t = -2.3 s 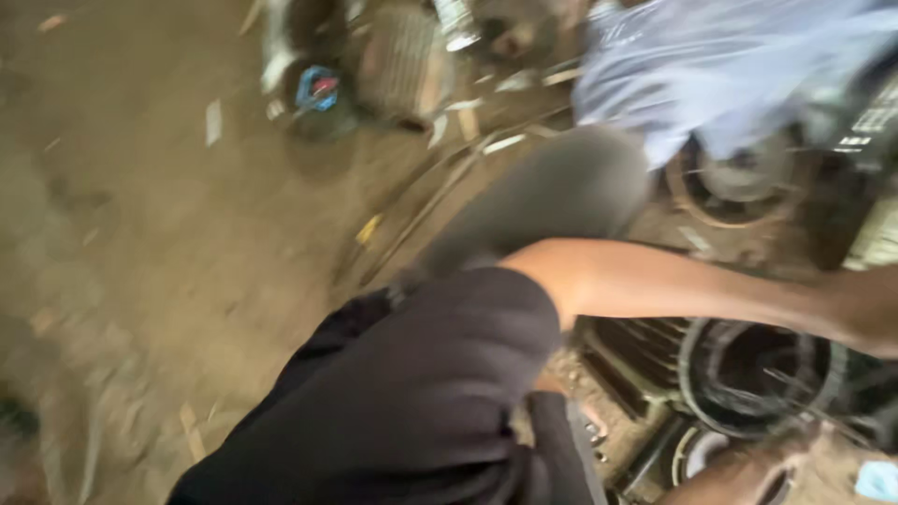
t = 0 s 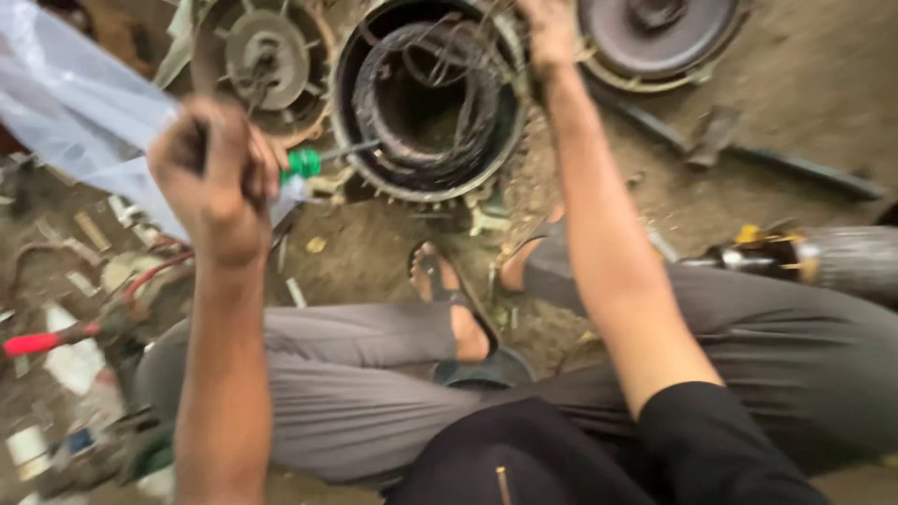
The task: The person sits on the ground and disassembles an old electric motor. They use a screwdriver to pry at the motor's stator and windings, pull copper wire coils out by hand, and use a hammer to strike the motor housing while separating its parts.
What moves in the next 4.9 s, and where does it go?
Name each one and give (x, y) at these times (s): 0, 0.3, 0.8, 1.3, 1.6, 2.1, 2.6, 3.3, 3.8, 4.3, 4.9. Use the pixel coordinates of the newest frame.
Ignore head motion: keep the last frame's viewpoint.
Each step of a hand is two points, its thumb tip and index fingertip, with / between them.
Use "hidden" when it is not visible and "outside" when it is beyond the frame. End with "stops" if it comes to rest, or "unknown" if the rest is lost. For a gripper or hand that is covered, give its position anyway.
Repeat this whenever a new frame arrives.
green-handled screwdriver: (297, 164) (304, 164) (317, 140) (299, 145) (296, 138) (286, 130) (286, 128) (282, 130) stops
finned motor housing with windings: (428, 98) (442, 91) (448, 91) (457, 86) (460, 85) (462, 79) stops
left hand: (235, 118)/(248, 148) (345, 152)/(346, 158) (372, 129)/(363, 156) (310, 107)/(341, 146) (302, 90)/(331, 142) (290, 78)/(325, 130) (292, 77)/(327, 129) (290, 78)/(327, 129) stops

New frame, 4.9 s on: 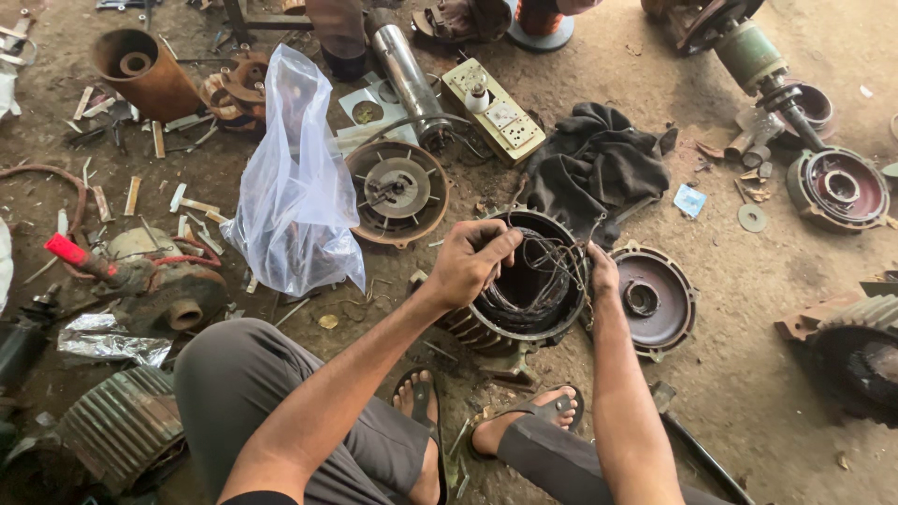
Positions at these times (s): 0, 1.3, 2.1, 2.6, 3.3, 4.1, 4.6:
right hand: (587, 233)/(576, 228) (587, 231)/(576, 227) (587, 230)/(576, 223) (586, 229)/(574, 225) (587, 222)/(574, 223) (564, 197)/(556, 209) (565, 203)/(554, 219)

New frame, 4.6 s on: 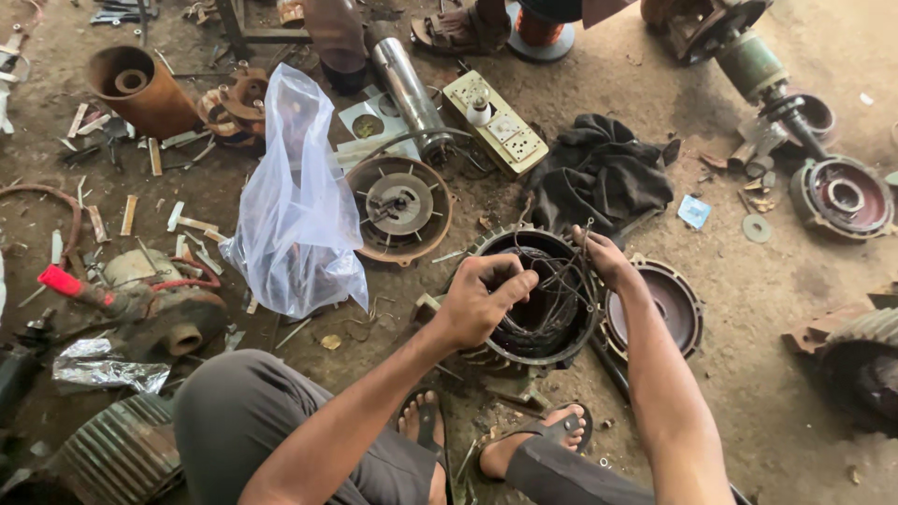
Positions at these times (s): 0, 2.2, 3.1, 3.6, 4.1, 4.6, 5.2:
green-handled screwdriver: (494, 283) (503, 341) (497, 318) (496, 306) (500, 301) (499, 300) (472, 247)
left hand: (533, 277)/(521, 297) (553, 388)/(512, 371) (540, 324)/(497, 330) (540, 301)/(498, 319) (543, 301)/(500, 317) (542, 296)/(501, 313) (501, 177)/(487, 187)

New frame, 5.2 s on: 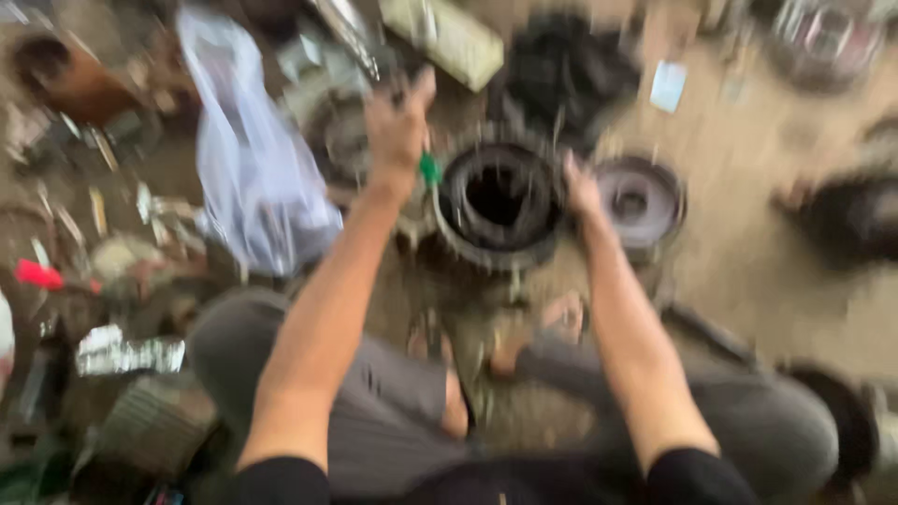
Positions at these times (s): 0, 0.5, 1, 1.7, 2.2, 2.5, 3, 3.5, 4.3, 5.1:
green-handled screwdriver: (427, 166) (429, 200) (431, 237) (423, 170) (446, 239) (454, 234) (430, 170) (453, 227) (458, 241) (477, 253)

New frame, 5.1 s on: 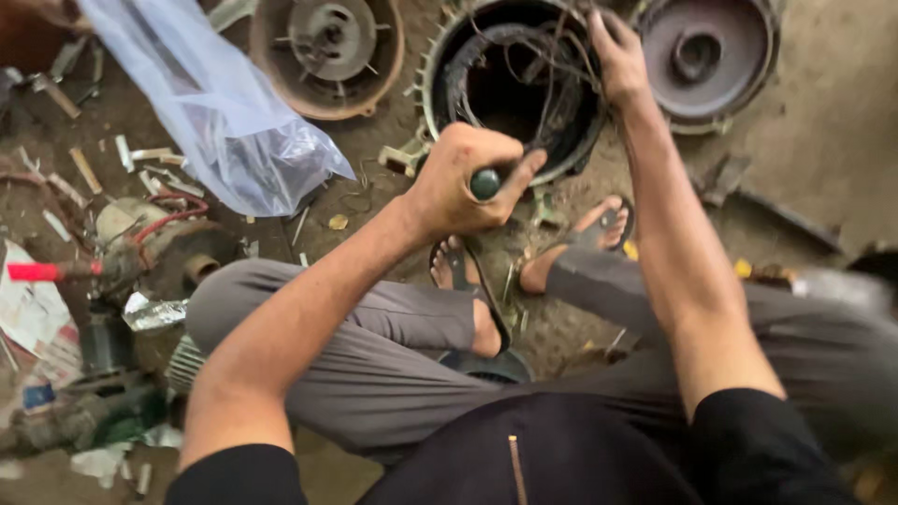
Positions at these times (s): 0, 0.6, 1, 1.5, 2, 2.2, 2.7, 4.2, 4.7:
green-handled screwdriver: (484, 180) (464, 190) (453, 196) (414, 125) (454, 164) (452, 162) (457, 152) (524, 266) (527, 249)

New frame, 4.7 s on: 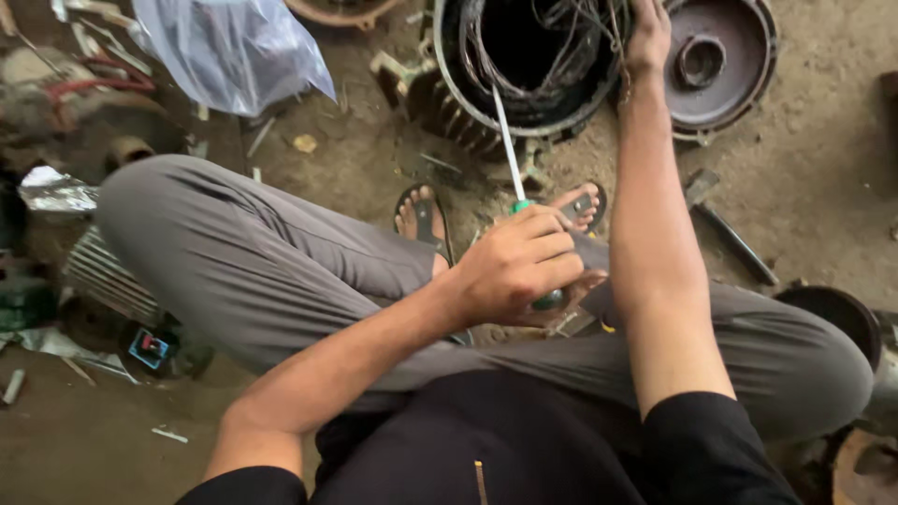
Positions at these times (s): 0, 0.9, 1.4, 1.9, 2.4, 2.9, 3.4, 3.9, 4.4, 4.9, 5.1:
green-handled screwdriver: (522, 203) (432, 204) (469, 191) (449, 191) (444, 189) (435, 183) (442, 184) (447, 197) (442, 187) stops
finned motor housing with windings: (522, 59) (526, 49) (533, 44) (527, 46) (524, 47) (521, 38) (528, 40) (535, 43) stops
left hand: (595, 283)/(562, 282) (444, 244)/(445, 217) (496, 209)/(502, 190) (463, 218)/(471, 203) (429, 213)/(450, 222) (419, 191)/(428, 174) (436, 192)/(450, 183) (463, 220)/(478, 208) (461, 208)/(476, 195) stops

